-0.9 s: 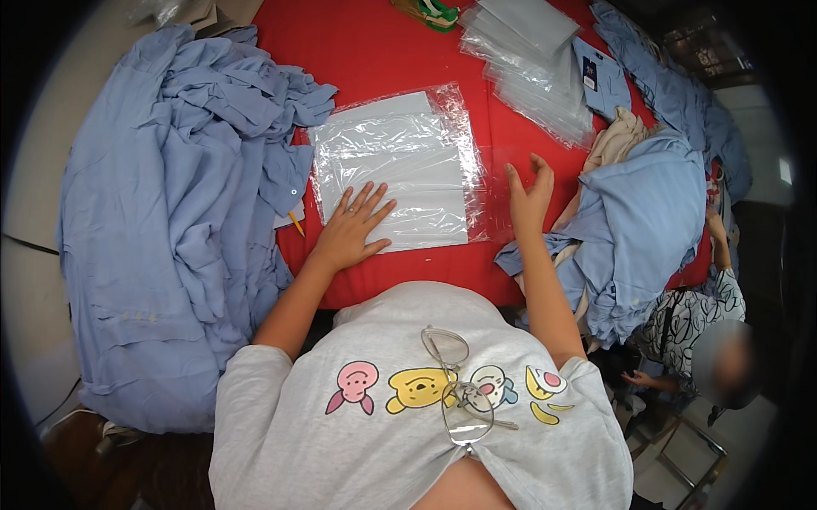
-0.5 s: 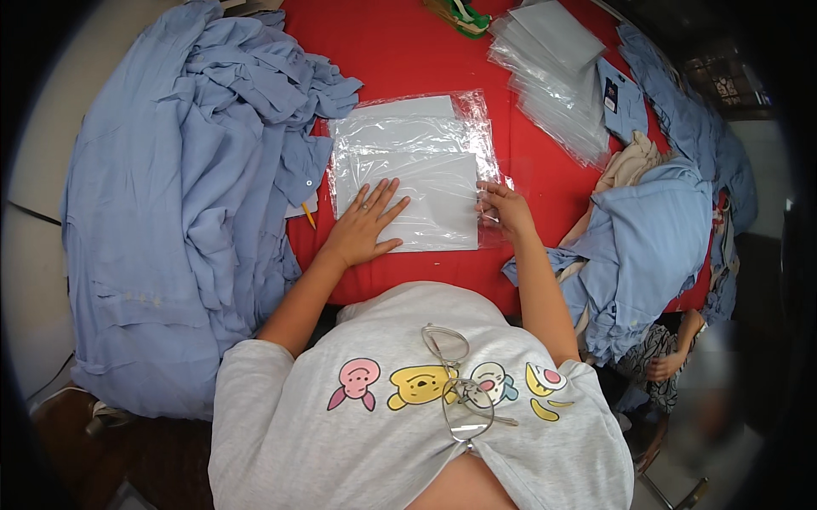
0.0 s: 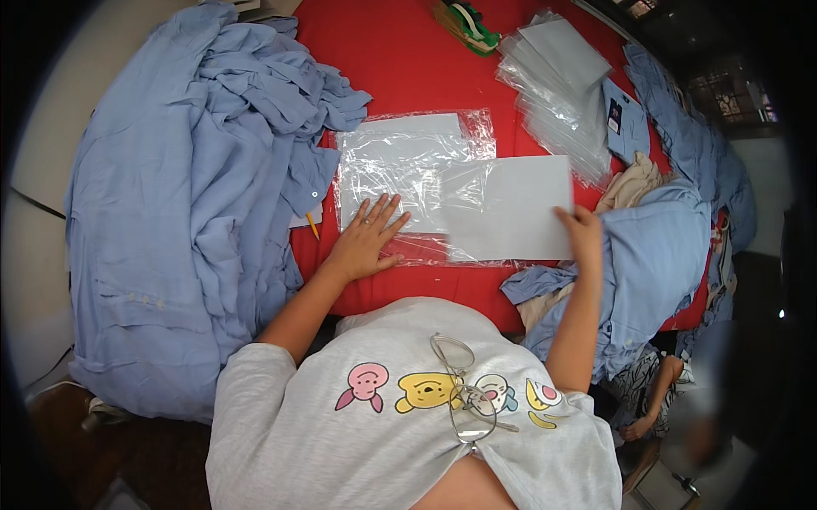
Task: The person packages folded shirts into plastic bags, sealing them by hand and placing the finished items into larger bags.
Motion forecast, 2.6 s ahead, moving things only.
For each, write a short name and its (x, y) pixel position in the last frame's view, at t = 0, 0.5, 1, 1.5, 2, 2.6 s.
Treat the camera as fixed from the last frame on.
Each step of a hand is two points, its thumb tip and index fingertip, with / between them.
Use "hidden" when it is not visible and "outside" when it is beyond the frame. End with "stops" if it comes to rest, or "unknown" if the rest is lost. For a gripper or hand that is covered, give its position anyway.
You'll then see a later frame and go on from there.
white cardboard sheet: (507, 208) (463, 86) (402, 51) stops
clear plastic bag: (444, 214) (443, 206) (449, 209) (436, 212) (423, 214) (409, 247)
left hand: (402, 258)/(410, 212) (420, 255)/(424, 208) (426, 253)/(430, 206) unknown
right hand: (562, 209)/(562, 211) (518, 106)/(516, 96) (522, 164)/(539, 155) (498, 237)/(504, 234) (479, 235)/(487, 212) (485, 177)/(493, 172)

